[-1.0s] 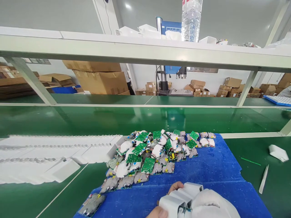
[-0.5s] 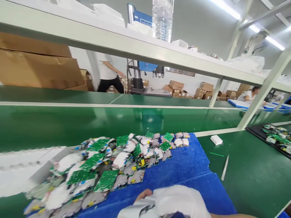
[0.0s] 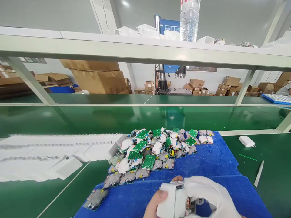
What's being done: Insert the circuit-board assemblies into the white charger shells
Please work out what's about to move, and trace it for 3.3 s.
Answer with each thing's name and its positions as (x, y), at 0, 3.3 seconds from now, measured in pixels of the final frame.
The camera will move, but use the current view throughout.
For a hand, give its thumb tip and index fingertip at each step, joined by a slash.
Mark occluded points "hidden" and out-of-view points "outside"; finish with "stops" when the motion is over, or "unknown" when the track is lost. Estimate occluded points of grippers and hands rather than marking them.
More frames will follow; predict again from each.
circuit-board assembly: (185, 203) (183, 210)
right hand: outside/(179, 195) (185, 209)/(178, 198)

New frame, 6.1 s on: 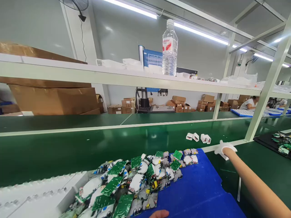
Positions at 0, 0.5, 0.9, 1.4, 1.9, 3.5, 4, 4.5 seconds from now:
single white charger shell: hidden (186, 206) (180, 215) (175, 217) outside hidden hidden (178, 188)

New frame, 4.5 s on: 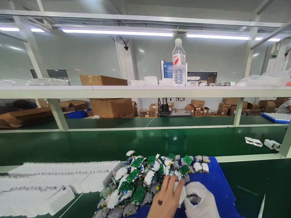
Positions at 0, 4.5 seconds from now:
left hand: (167, 198)/(183, 182) (129, 216)/(156, 205)

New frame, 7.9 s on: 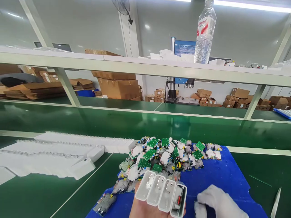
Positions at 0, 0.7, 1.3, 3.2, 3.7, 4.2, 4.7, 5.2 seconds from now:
row of white charger shells: (161, 193) (163, 193) (163, 192) (175, 201) (173, 201) (168, 190) (171, 194) (175, 204)
white-padded circuit-board assembly: hidden (198, 209) (197, 207) hidden outside (206, 191) (202, 190) (195, 210)
left hand: (153, 177)/(174, 180) (154, 175)/(173, 180) (158, 179)/(174, 177) (162, 197)/(177, 188) (158, 199)/(171, 181) (154, 183)/(168, 175) (156, 185)/(172, 177) (161, 199)/(179, 186)

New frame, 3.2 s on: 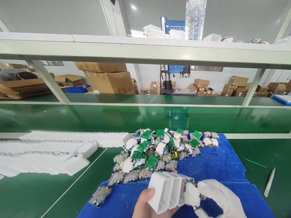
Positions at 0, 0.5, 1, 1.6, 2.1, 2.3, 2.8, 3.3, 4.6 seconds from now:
row of white charger shells: (168, 191) (167, 191) (162, 180) (164, 184) (169, 193) (169, 194) (169, 195) (169, 193) (173, 193)
white-padded circuit-board assembly: hidden (192, 204) (203, 176) (199, 177) (190, 197) (189, 199) (189, 200) (189, 196) (187, 204)
left hand: (153, 188)/(170, 178) (150, 190)/(165, 171) (147, 174)/(162, 165) (149, 176)/(166, 168) (154, 190)/(173, 175) (154, 192)/(169, 179) (155, 190)/(176, 174) (157, 188)/(178, 176) (165, 182)/(185, 187)

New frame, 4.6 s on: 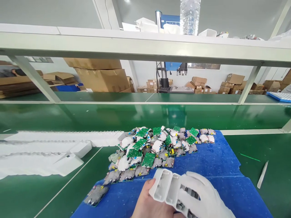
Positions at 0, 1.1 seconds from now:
white-padded circuit-board assembly: (183, 199) (174, 189)
left hand: (161, 179)/(181, 183) (153, 173)/(172, 173)
right hand: (185, 211)/(178, 188) (199, 144)/(192, 133)

